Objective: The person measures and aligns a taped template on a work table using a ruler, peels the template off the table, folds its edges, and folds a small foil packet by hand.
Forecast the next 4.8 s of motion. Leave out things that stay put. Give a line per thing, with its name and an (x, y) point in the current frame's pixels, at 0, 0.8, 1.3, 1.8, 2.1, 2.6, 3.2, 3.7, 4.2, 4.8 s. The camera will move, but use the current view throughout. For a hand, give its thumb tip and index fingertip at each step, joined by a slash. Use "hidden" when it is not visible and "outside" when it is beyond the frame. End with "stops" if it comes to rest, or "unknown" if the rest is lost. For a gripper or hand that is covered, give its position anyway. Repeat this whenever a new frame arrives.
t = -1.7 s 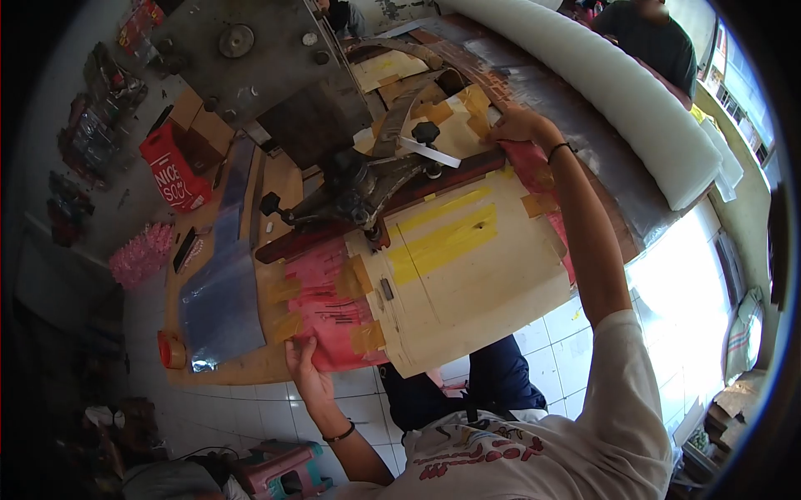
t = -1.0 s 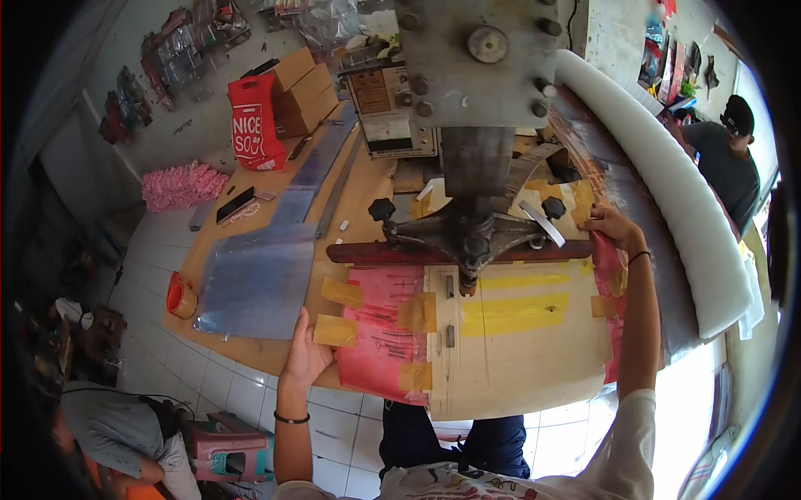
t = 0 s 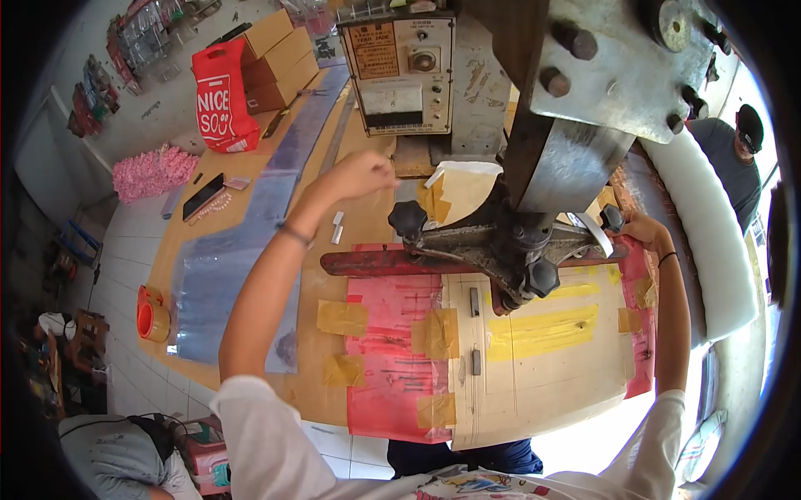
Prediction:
taped cardboard template with red sheet: (519, 319) (518, 322) (518, 321) (518, 320) (516, 321) (512, 313) (509, 304) (517, 324) (521, 327) (521, 332)
left hand: (398, 185)/(384, 180) (438, 186)/(433, 175) (430, 181)/(426, 178) (430, 175)/(424, 173) (431, 167)/(434, 157) (295, 287)/(288, 291) (349, 368)/(323, 368) (347, 345)/(334, 339) (378, 345)/(349, 346) (370, 347)/(349, 345)
right hand: (610, 232)/(611, 231) (611, 235)/(617, 232) (609, 235)/(619, 234) (610, 235)/(621, 235) (610, 235)/(609, 232) (628, 220)/(616, 228) (649, 286)/(644, 281) (643, 280)/(638, 277) (648, 286)/(639, 281) (659, 310)/(643, 303)

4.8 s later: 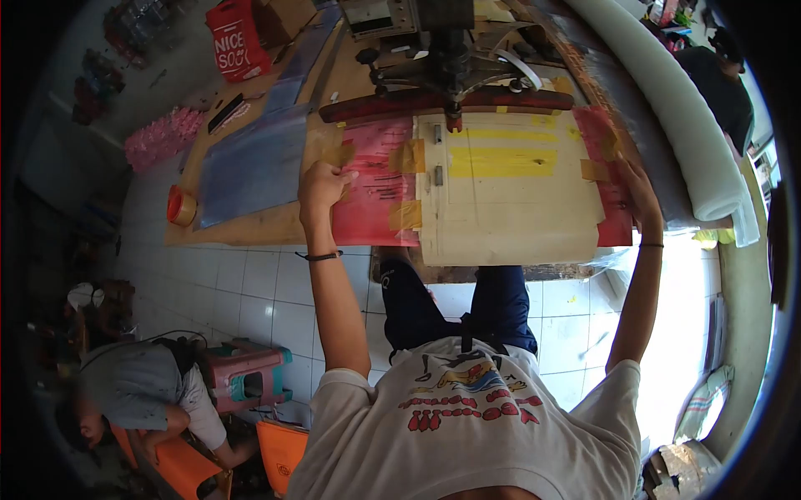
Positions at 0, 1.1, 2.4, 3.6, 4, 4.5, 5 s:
taped cardboard template with red sheet: (478, 155) (472, 151) (479, 156) (491, 243) (493, 242) (483, 245) (476, 257)
left hand: (356, 176)/(341, 180) (349, 162)/(341, 154) (345, 172)/(329, 165) (343, 288)/(340, 281) (339, 288)/(337, 281) (339, 280)/(336, 272) (364, 272)/(341, 244)
right hand: (620, 156)/(607, 156) (615, 160)/(613, 160) (617, 184)/(625, 169) (622, 253)/(619, 244) (622, 246)/(617, 241) (605, 246)/(602, 241) (611, 254)/(613, 240)

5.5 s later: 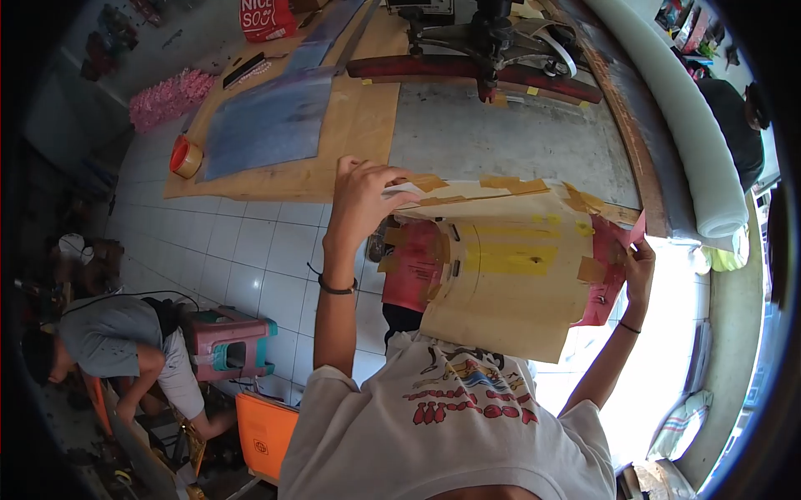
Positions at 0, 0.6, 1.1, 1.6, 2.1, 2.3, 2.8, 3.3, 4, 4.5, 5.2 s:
taped cardboard template with red sheet: (494, 244) (372, 227) (206, 73) (147, 47) (171, 89) (155, 20) (258, 126) (278, 158) (270, 172) stops
left hand: (415, 195)/(404, 171) (169, 182)/(158, 157) (64, 69)/(69, 64) unknown
right hand: (621, 250)/(621, 239) (635, 175)/(636, 151) outside outside outside unknown

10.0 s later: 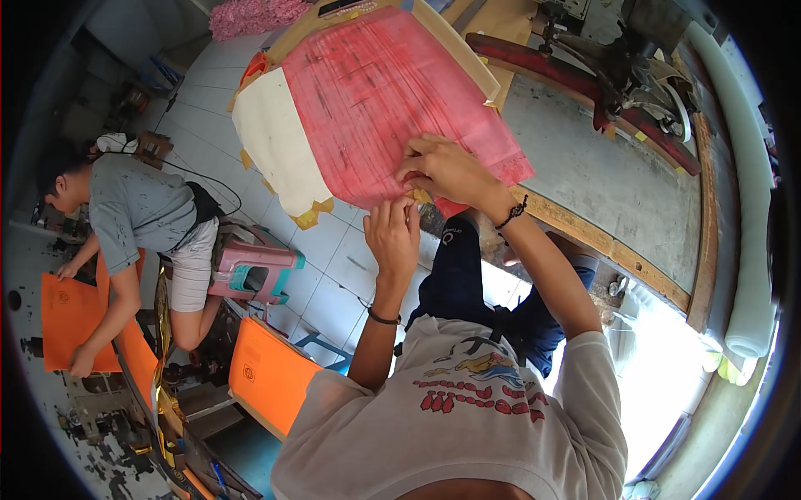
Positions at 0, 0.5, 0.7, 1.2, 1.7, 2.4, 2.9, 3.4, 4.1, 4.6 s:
left hand: (413, 205)/(410, 203) (373, 234)/(412, 210) (347, 230)/(365, 199) (274, 235)/(290, 199) (300, 239)/(328, 211) (321, 236)/(327, 226) (636, 231)/(647, 208) (653, 158)/(648, 160) (642, 141)/(641, 148) (653, 150)/(655, 152)
right hand: (412, 183)/(406, 176) (415, 182)/(412, 174) (442, 185)/(442, 178) (566, 187)/(565, 182) (585, 188)/(585, 179) (637, 164)/(643, 138) (652, 169)/(653, 150) (645, 148)/(645, 158) (652, 147)/(641, 145) (652, 156)/(647, 142)

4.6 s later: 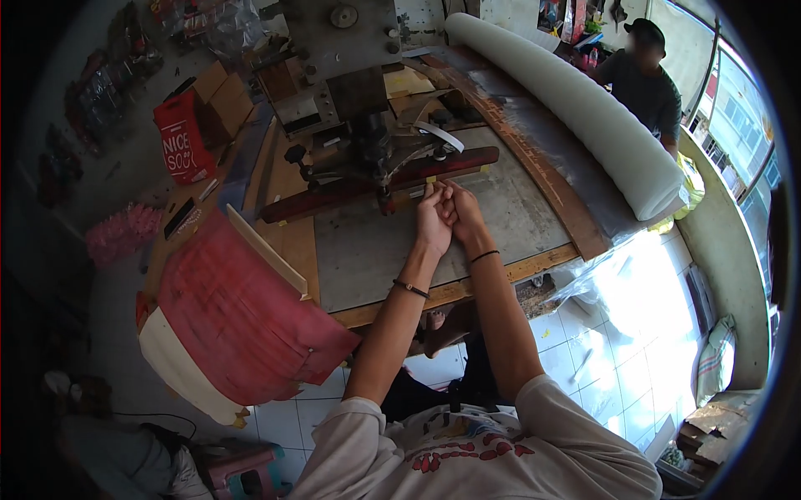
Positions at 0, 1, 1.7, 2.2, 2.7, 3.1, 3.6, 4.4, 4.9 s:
left hand: (439, 187)/(440, 188) (457, 192)/(450, 179) (454, 197)/(438, 173) (455, 197)/(443, 170) (452, 194)/(448, 181) (452, 192)/(447, 182) (451, 193)/(447, 177) (444, 190)/(442, 184) (394, 411)/(438, 396)
right hand: (448, 187)/(436, 181) (453, 176)/(456, 188) (449, 174)/(447, 187) (448, 175)/(453, 191) (449, 173)/(453, 189) (451, 171)/(456, 189) (449, 170)/(456, 188) (448, 170)/(448, 187) (447, 187)/(441, 187)

